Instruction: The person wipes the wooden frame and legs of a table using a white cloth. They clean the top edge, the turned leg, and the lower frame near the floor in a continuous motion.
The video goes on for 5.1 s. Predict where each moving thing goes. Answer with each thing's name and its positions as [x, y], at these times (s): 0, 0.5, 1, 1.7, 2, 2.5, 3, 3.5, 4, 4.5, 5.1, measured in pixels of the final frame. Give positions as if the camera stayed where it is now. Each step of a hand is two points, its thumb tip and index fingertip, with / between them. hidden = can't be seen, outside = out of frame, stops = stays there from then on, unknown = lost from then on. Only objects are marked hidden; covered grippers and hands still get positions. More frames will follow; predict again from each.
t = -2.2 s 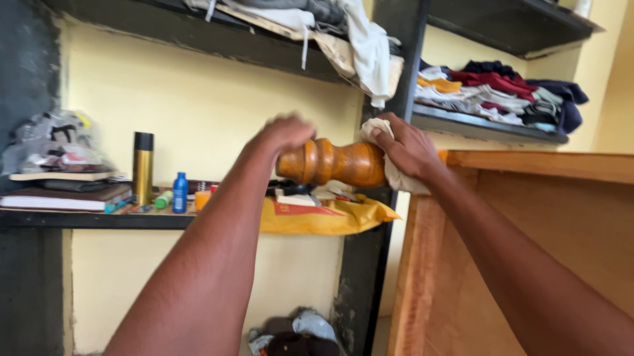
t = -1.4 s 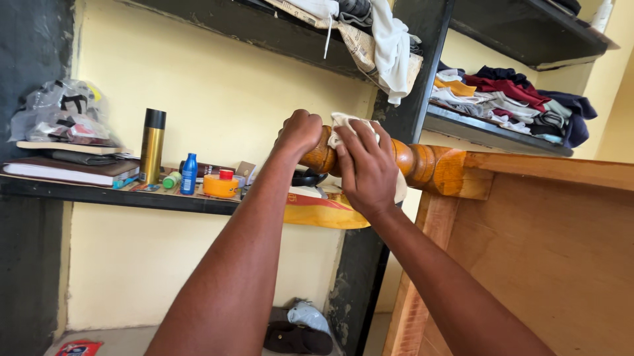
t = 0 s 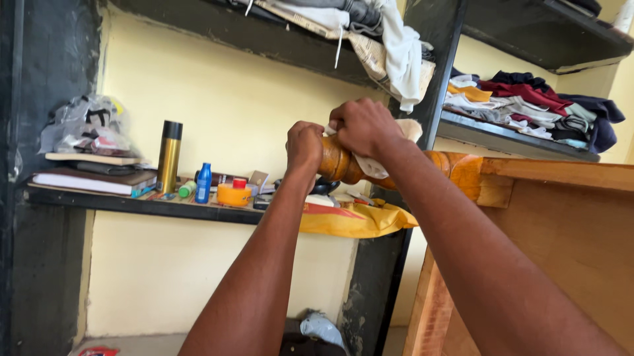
white cloth with green trim: [378, 148] [385, 167] [466, 185] [454, 170] [449, 183] [499, 208] [485, 190] [448, 163] [484, 210] [466, 211] [483, 223]
left hand: [314, 130]/[323, 130] [315, 134]/[330, 140] [313, 134]/[328, 137] [371, 192]/[378, 141] [364, 183]/[380, 142] [364, 180]/[377, 143] [362, 179]/[375, 144] [359, 181]/[372, 140] [362, 181]/[370, 141] [382, 185]/[373, 140] [385, 189]/[372, 144]
right hand: [339, 122]/[334, 127] [367, 130]/[368, 132] [456, 146]/[458, 145] [441, 149]/[437, 125] [420, 167]/[412, 146] [471, 203]/[435, 186] [460, 178]/[431, 167] [426, 182]/[416, 146] [498, 247]/[468, 194] [472, 210]/[493, 180] [496, 218]/[495, 189]

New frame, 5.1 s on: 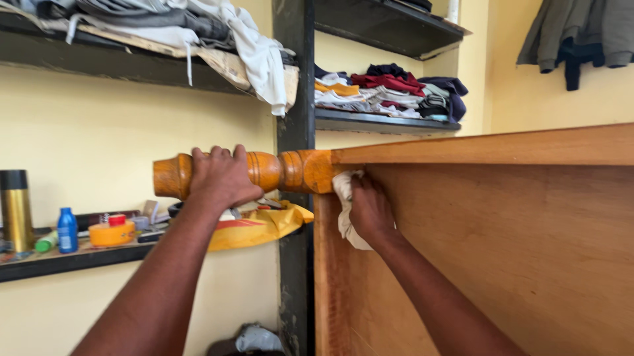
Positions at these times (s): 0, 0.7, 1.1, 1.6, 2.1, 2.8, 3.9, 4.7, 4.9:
white cloth with green trim: [349, 208] [349, 216] [338, 219] [328, 225] [334, 243] [295, 164] [324, 221] [312, 233] [311, 258]
left hand: [255, 197]/[237, 156] [252, 189]/[233, 149] [258, 189]/[236, 152] [259, 192]/[235, 148] [258, 192]/[235, 151] [254, 190]/[233, 156] [244, 197]/[233, 150] stops
right hand: [358, 201]/[353, 176] [356, 213]/[353, 190] [351, 214]/[350, 211] [339, 218]/[336, 203] [338, 228]/[345, 219] [306, 173]/[286, 147] [343, 247]/[317, 206] [305, 234]/[303, 210] [307, 255]/[302, 231]

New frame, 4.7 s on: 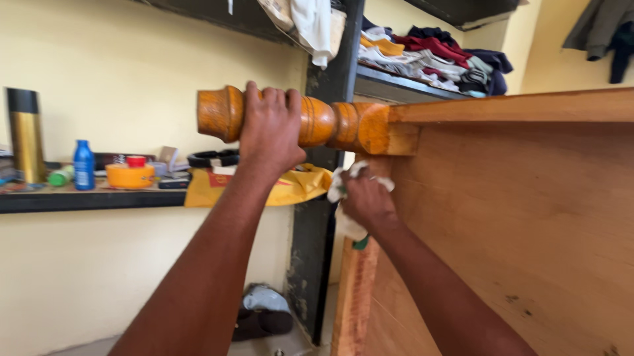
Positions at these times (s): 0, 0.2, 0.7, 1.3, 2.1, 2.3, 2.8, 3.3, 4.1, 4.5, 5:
white cloth with green trim: [353, 201] [350, 227] [354, 227] [360, 195] [382, 188] [380, 188] [374, 207] [379, 187] [371, 215] [373, 207] [369, 194]
left hand: [288, 149]/[285, 95] [290, 149]/[284, 95] [284, 149]/[282, 97] [280, 149]/[279, 96] [282, 140]/[283, 95] [283, 138]/[278, 107] [356, 164]/[357, 85] [354, 159]/[356, 93] [346, 214]/[349, 205] [323, 214]/[341, 210] [317, 217]/[337, 213]
right hand: [346, 201]/[345, 176] [346, 224]/[342, 197] [351, 226]/[344, 198] [366, 203]/[356, 173] [384, 219]/[383, 179] [379, 215]/[382, 178] [381, 224]/[371, 192] [382, 206]/[381, 173] [374, 229]/[369, 196] [378, 204]/[368, 175] [356, 228]/[363, 191]

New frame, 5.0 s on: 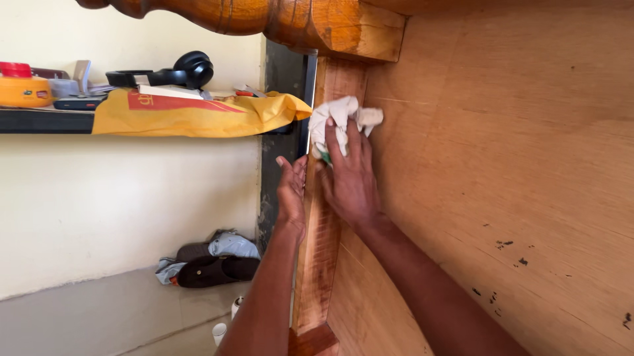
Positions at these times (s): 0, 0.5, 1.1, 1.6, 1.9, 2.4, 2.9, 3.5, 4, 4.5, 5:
white cloth with green trim: [339, 124] [333, 192] [326, 225] [306, 193] [307, 212] [309, 242] [323, 220] [310, 315] [309, 323] [289, 328] [290, 328]
left hand: [275, 157]/[304, 153] [274, 161]/[305, 158] [266, 172]/[299, 166] [249, 206]/[279, 200] [290, 285]/[291, 289] [294, 337]/[286, 310] [291, 333]/[285, 308] [294, 344]/[281, 305] [288, 355]/[280, 307] [280, 350]/[272, 316] outside/[242, 339]
right hand: [323, 168]/[330, 119] [338, 207]/[335, 168] [330, 232]/[312, 200] [284, 219]/[287, 200] [301, 225]/[278, 206] [316, 266]/[301, 226] [332, 249]/[319, 204] [300, 336]/[311, 308] [305, 332]/[304, 307] outside/[274, 323] [281, 345]/[273, 326]

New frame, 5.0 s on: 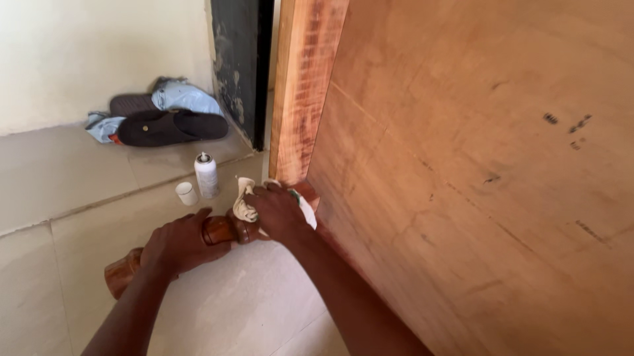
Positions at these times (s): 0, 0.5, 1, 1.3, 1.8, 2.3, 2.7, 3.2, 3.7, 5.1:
white cloth with green trim: [266, 202] [258, 200] [292, 205] [293, 202] [261, 207] [263, 213] [283, 219] [263, 218] [249, 227] [241, 240]
left hand: [230, 249]/[210, 214] [234, 243]/[201, 226] [231, 242]/[197, 221] [231, 242]/[196, 223] [230, 241]/[197, 219] [224, 239]/[197, 223] [229, 239]/[194, 217] [224, 240]/[193, 218] [174, 243]/[165, 234] [112, 228]/[131, 224]
right hand: [256, 219]/[245, 200] [250, 213]/[238, 185] [284, 222]/[284, 192] [268, 212]/[281, 190] [237, 221]/[237, 201] [225, 228]/[220, 209] [282, 232]/[274, 215] [227, 232]/[227, 215] [175, 229]/[176, 218] [157, 231]/[171, 219]

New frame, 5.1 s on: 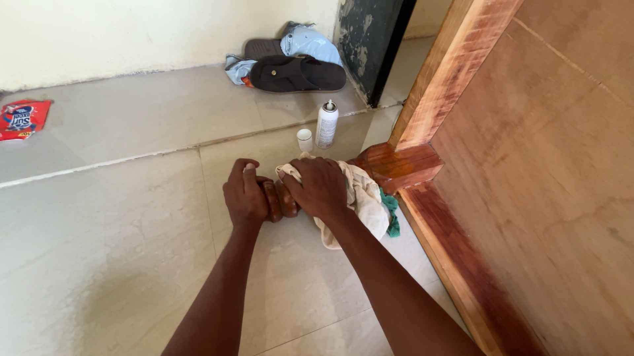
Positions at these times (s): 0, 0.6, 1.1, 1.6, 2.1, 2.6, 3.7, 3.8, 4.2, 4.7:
white cloth with green trim: [352, 201] [348, 201] [347, 205] [347, 203] [352, 203] [328, 225] [295, 236] [298, 236] [298, 226] [309, 246]
left hand: [247, 166]/[259, 166] [245, 166]/[259, 172] [249, 167]/[260, 174] [250, 163]/[256, 172] [250, 169]/[255, 175] [246, 167]/[257, 180] [227, 169]/[249, 185] [227, 169]/[247, 184] [230, 170]/[238, 171] [236, 164]/[252, 180]
right hand: [282, 177]/[291, 168] [278, 176]/[285, 169] [279, 186]/[271, 171] [288, 187]/[287, 166] [335, 171]/[337, 153] [278, 195]/[280, 176] [277, 237]/[268, 190] [272, 238]/[266, 189] [270, 234]/[262, 191] [320, 293]/[322, 209]

